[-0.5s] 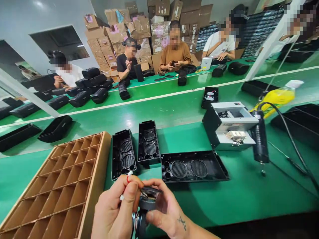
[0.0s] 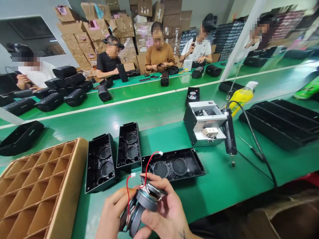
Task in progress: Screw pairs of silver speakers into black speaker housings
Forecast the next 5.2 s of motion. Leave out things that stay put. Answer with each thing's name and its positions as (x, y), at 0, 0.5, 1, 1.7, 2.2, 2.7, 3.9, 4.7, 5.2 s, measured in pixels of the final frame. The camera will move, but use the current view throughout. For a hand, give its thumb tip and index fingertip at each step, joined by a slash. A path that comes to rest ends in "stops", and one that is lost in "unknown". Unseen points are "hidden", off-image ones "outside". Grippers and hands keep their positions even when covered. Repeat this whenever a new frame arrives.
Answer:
silver speaker with red wire: (149, 198) (187, 156) (181, 163) (183, 167) (182, 167) (183, 167) hidden (178, 165) (178, 165)
silver speaker with red wire: (134, 219) (136, 191) (138, 168) (142, 167) (143, 167) (144, 167) (147, 167) (164, 168) (164, 167)
right hand: (147, 223)/(150, 189) (193, 159)/(184, 150) (177, 161)/(175, 155) (183, 170)/(176, 160) stops

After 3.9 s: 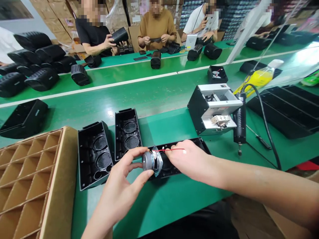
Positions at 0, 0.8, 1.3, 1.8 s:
silver speaker with red wire: (153, 161) (169, 159) stops
left hand: (152, 166)/(148, 150) (167, 166)/(174, 160) stops

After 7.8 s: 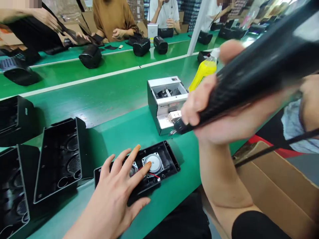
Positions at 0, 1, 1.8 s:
black electric screwdriver: (249, 76) (185, 122) (133, 130)
black speaker housing: (141, 171) (148, 169) (147, 169)
left hand: (142, 187)/(152, 164) (145, 193)/(154, 168) (144, 193)/(153, 166)

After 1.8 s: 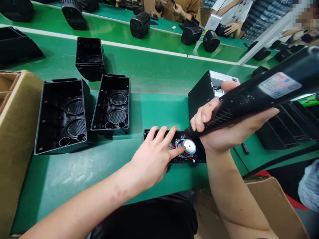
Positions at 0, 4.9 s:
black speaker housing: (17, 46) outside
left hand: (168, 164)/(185, 147) outside

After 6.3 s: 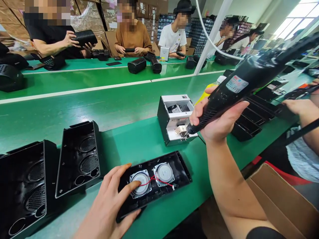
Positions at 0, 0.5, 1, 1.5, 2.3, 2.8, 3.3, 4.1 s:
black electric screwdriver: (229, 93) (235, 111) (190, 125) (179, 125) (172, 128) (168, 127) (162, 131) (246, 93)
black speaker housing: (153, 181) (159, 180) (158, 180) (158, 180) (160, 181) (160, 183) (161, 182) (161, 180)
left hand: (134, 202)/(140, 183) (142, 201)/(150, 182) (145, 187)/(148, 171) (147, 189)/(152, 172) (148, 187)/(153, 171) (147, 187)/(153, 170) (145, 187)/(151, 171) (148, 210)/(152, 181)
right hand: (257, 95)/(206, 92) (313, 92)/(238, 77) unknown

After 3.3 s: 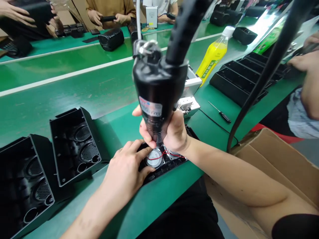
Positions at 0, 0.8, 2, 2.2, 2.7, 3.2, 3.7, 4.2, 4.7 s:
black electric screwdriver: (157, 96) outside (144, 113) (125, 128) (112, 125) (107, 122) (99, 125) (117, 109) (270, 4)
black speaker housing: (164, 158) (165, 156) (162, 158) (162, 158) (161, 158) (161, 159) (162, 160) (161, 160) (155, 155)
left hand: (149, 165)/(153, 150) (155, 185)/(155, 159) (149, 186)/(152, 164) (150, 186)/(152, 163) (150, 185)/(153, 163) (150, 184)/(154, 162) (150, 184)/(153, 160) (146, 183)/(152, 163) (151, 183)/(151, 155)

